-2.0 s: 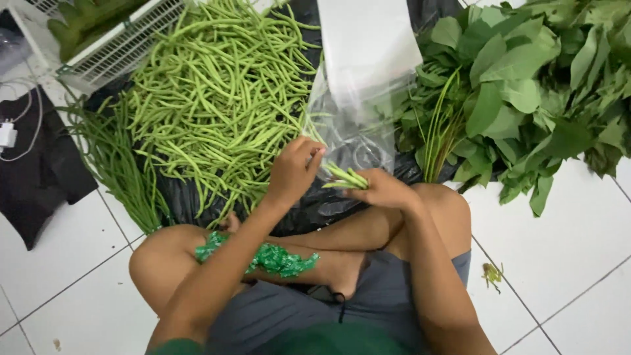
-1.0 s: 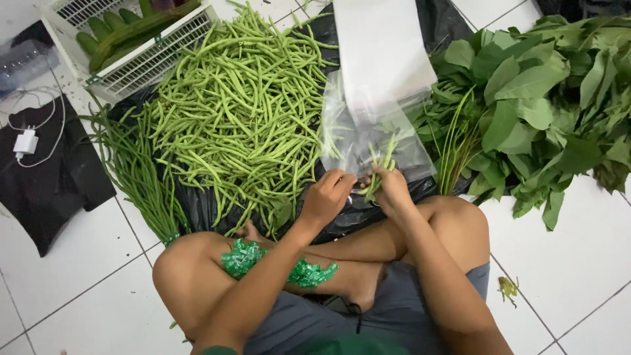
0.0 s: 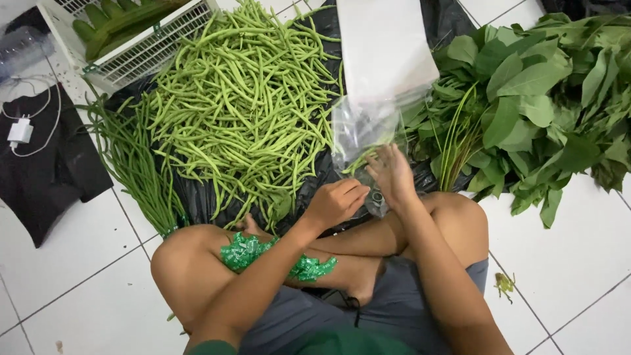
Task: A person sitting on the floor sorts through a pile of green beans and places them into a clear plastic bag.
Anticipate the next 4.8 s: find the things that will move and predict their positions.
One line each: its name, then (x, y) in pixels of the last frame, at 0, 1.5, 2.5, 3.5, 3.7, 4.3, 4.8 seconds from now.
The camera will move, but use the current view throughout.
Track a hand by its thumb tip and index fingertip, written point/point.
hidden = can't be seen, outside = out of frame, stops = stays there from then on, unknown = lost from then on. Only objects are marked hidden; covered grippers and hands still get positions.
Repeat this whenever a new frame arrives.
clear plastic bag: (369, 144) (377, 144) (382, 161) (368, 175) (370, 160) (387, 177) (386, 184)
small bunch of green beans: (365, 158) (366, 154) (368, 163) (340, 194) (332, 181) (373, 136) (374, 135)
left hand: (367, 191)/(365, 191) (333, 176)/(325, 179) (339, 208)/(322, 218) (289, 185)/(280, 215) (290, 177)/(287, 209) (337, 231)/(323, 227) (202, 154)/(204, 152)
right hand: (397, 142)/(386, 143) (419, 167)/(416, 175) (420, 158)/(411, 169) (432, 149)/(430, 164) (432, 130)/(433, 144) (479, 219)/(475, 231) (321, 201)/(331, 211)

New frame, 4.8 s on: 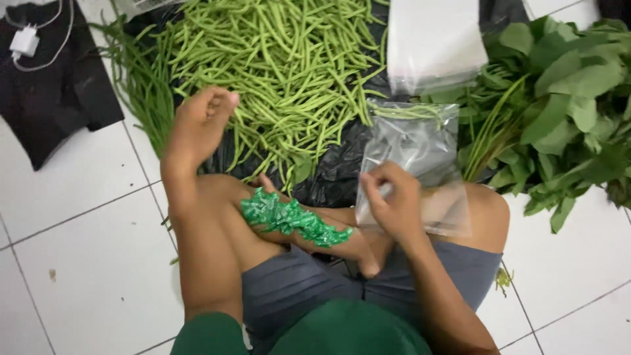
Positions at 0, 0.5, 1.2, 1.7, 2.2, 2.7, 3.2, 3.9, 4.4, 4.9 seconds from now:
large handful of green beans: hidden hidden hidden hidden hidden (270, 152) (287, 161) (300, 146) (284, 139) (280, 138)
single green leaf: (302, 168) hidden hidden hidden hidden hidden hidden (343, 138) (394, 122) (368, 141)
left hand: (237, 100)/(235, 99) (245, 107)/(245, 105) (243, 114)/(242, 106) (247, 117)/(244, 113) (246, 133)/(242, 124) (265, 137)/(275, 139) (290, 138)/(314, 134) (309, 124)/(304, 118) (289, 123)/(282, 122) (286, 124)/(278, 123)
right hand: (360, 174)/(369, 186) (284, 198)/(273, 182) (283, 181)/(277, 176) (279, 189)/(273, 187) (279, 186)/(269, 186) (294, 152)/(295, 156) (320, 127)/(320, 145) (370, 115)/(367, 108) (341, 134)/(355, 112) (308, 179)/(307, 163)

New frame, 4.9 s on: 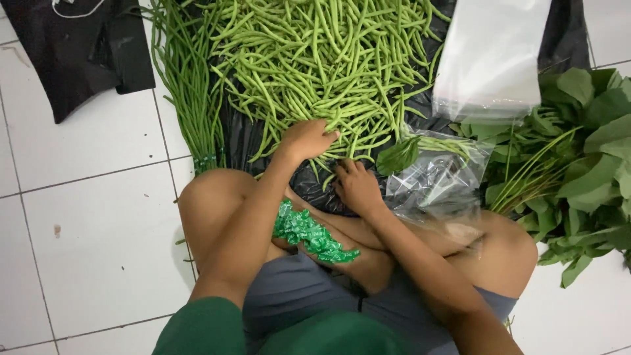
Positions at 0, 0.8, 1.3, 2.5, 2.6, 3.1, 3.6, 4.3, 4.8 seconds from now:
large handful of green beans: (320, 141) (353, 151) (373, 170) (238, 96) (237, 97) (241, 76) (290, 99) (211, 97) (206, 97)
left hand: (332, 129)/(320, 123) (366, 132)/(349, 124) (395, 146)/(392, 153) (246, 103)/(243, 113) (244, 104)/(241, 114) (255, 78)/(263, 91) (305, 105)/(311, 88) (219, 100)/(202, 92) (218, 107)/(215, 113)
right hand: (336, 186)/(339, 169) (377, 161)/(385, 169) (392, 157)/(392, 153) (279, 178)/(281, 162) (283, 168)/(282, 161) (297, 147)/(299, 139) (294, 121)/(294, 113) (265, 174)/(253, 157) (266, 161)/(256, 151)

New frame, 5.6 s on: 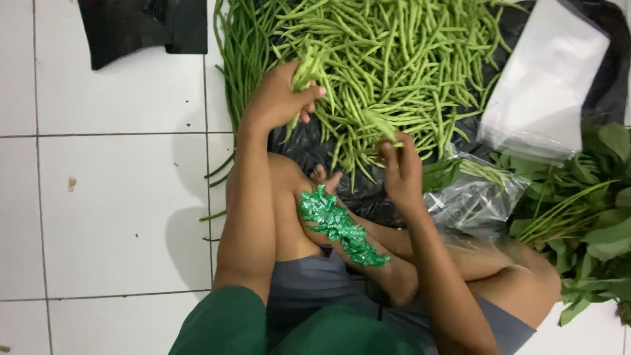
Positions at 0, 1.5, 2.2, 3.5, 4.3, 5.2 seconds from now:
clear plastic bag: (475, 209) (475, 209) (475, 209) (491, 200) (504, 204) (508, 198)
large handful of green beans: (307, 77) (433, 158) (462, 189) (538, 268) (505, 274) (511, 256)
left hand: (322, 92)/(314, 87) (449, 152)/(442, 159) (485, 191)/(474, 188) (477, 254)/(485, 240) (512, 232)/(504, 232) (512, 229)/(494, 235)
right hand: (385, 145)/(382, 139) (456, 187)/(436, 193) (522, 189)/(493, 190) (516, 264)/(525, 260) (487, 280)/(501, 245) (509, 246)/(511, 229)

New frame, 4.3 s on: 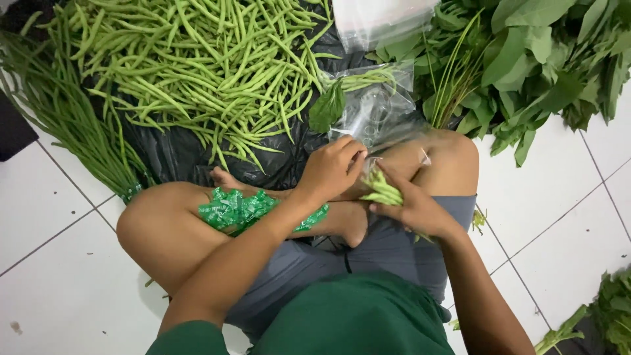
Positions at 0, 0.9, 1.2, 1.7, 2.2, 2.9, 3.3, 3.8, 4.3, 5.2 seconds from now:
clear plastic bag: (375, 120) (377, 116) (377, 118) (376, 122) (380, 121) (381, 118) (378, 121) (383, 125) (400, 157) (399, 100)
small bunch of green beans: (365, 80) (365, 80) (365, 80) (365, 80) (365, 80) (359, 84) (350, 87) (350, 87) hidden hidden
large handful of green beans: (386, 193) (388, 171) (379, 182) (387, 155) (380, 148) (361, 123) (356, 128) (359, 132) (383, 192) (359, 114)
left hand: (362, 154)/(362, 156) (360, 152)/(350, 167) (370, 153)/(356, 163) (349, 171)/(342, 172) (349, 168)/(342, 181) (337, 152)/(327, 167) (335, 148)/(328, 165) (335, 151)/(325, 158) (307, 151)/(293, 175) (322, 146)/(312, 147)
right hand: (372, 210)/(373, 167) (377, 165)/(379, 145) (372, 180)/(373, 155) (384, 142)/(385, 142) (389, 131)/(397, 121) (385, 169)/(383, 138) (414, 150)/(438, 136) (436, 130)/(435, 122) (502, 84)/(489, 75) (422, 121)/(419, 105)

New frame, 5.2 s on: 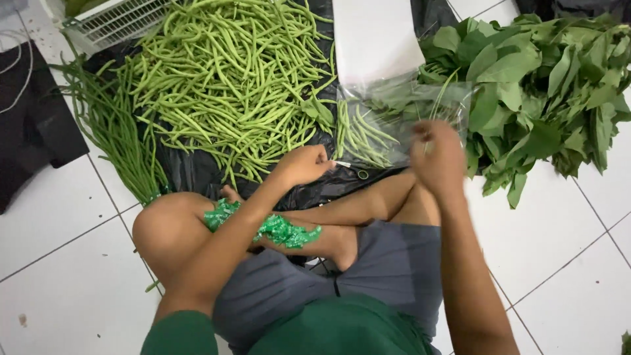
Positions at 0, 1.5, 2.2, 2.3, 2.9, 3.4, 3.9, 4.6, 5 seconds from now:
few green beans: hidden hidden hidden hidden hidden hidden (239, 189) (231, 179) (202, 171)
left hand: (331, 163)/(323, 165) (306, 174)/(299, 165) (277, 222)/(283, 204) (256, 213)/(257, 205) (222, 141)/(223, 137) (212, 174)/(212, 175) (243, 183)/(206, 175) (241, 161)/(220, 169) (203, 157)/(205, 169)
right hand: (417, 144)/(415, 130) (322, 201)/(326, 194) (347, 194)/(367, 179) (350, 201)/(374, 185) (259, 312)/(265, 284) (240, 226)/(252, 216) (258, 207)/(266, 185) (227, 169)/(233, 163) (226, 162)/(235, 167)

